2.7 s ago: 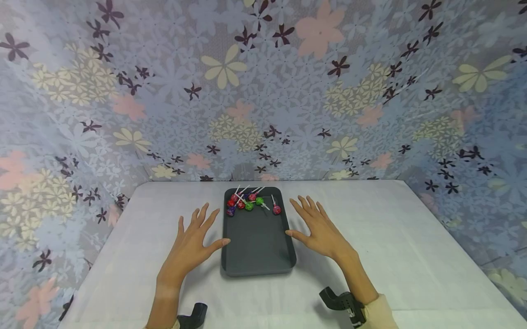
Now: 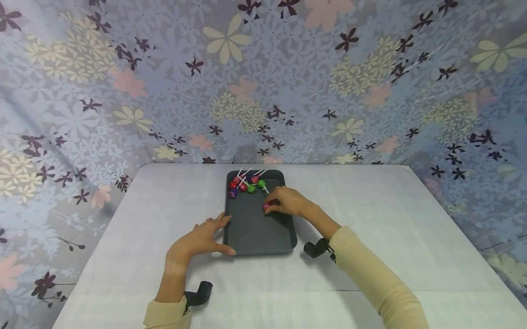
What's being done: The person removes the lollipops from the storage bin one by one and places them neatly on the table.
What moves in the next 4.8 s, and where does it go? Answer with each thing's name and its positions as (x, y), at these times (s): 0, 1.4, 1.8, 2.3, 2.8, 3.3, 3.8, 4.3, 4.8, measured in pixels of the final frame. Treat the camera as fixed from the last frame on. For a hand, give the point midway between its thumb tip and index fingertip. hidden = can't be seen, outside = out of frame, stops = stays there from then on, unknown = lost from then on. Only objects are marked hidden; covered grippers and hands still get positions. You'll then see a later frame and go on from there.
pink lollipop: (267, 207) (266, 205) (272, 199) (272, 193) (293, 180) (301, 181) (302, 184) stops
right hand: (271, 209) (270, 207) (275, 201) (277, 193) (297, 180) (306, 182) stops

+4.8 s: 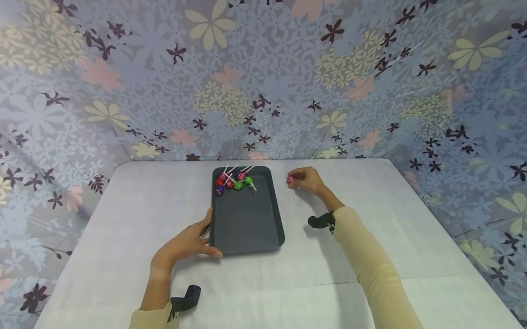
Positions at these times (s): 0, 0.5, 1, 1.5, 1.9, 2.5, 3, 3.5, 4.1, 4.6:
right hand: (295, 179) (292, 173) (277, 164) (263, 169) (256, 173) (254, 179) (254, 182) (251, 184) (251, 182) (253, 178)

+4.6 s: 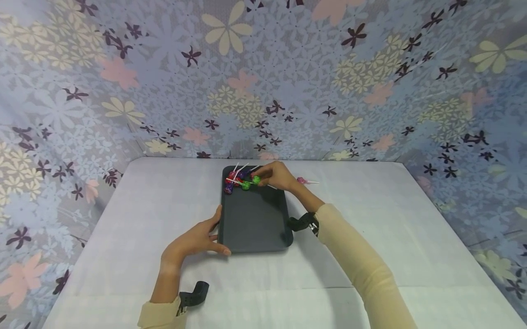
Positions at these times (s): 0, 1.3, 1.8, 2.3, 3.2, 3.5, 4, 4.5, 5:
green lollipop: (256, 180) (283, 183) (294, 187) (300, 191) stops
right hand: (263, 180) (290, 182) (301, 186) (307, 190) (309, 193) (308, 192) (310, 188) (305, 180) (288, 178)

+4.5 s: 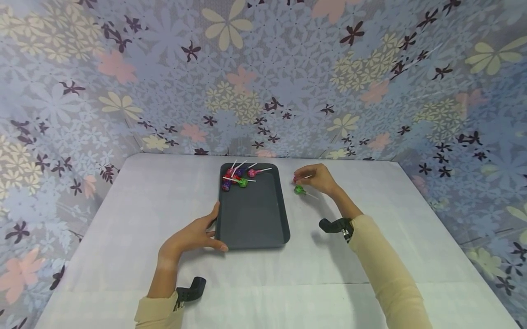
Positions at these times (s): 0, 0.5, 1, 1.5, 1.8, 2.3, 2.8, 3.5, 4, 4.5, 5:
green lollipop: (243, 183) (243, 183) (243, 183) (243, 183) (243, 183) (245, 185) (245, 190) (244, 194) (245, 196) (246, 197) (246, 192)
right hand: (302, 178) (286, 175) (268, 174) (255, 175) (251, 179) (251, 184) (252, 190) (251, 193) (253, 195) (253, 195) (253, 190)

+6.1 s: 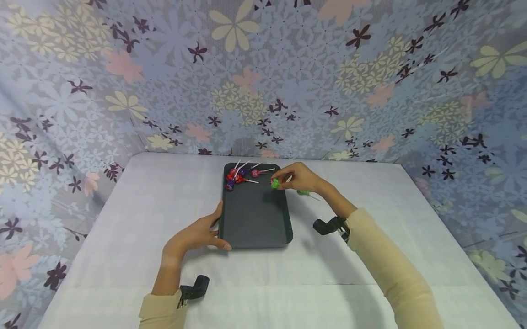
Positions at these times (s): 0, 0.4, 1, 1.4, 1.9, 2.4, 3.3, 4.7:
green lollipop: (275, 184) (283, 186) (299, 196) (304, 200) (302, 203) stops
right hand: (281, 184) (290, 187) (306, 195) (311, 200) (310, 203) (310, 202) (312, 204) (282, 185)

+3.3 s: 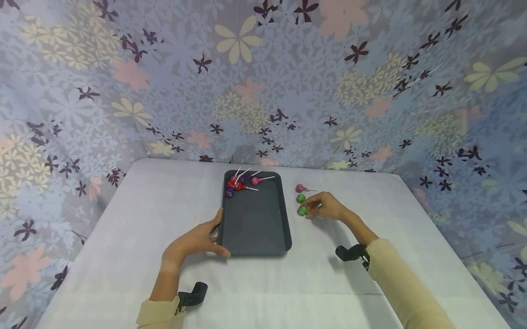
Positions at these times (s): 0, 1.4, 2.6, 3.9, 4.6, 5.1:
right hand: (311, 211) (282, 192) (249, 186) (238, 191) (239, 196) (238, 197)

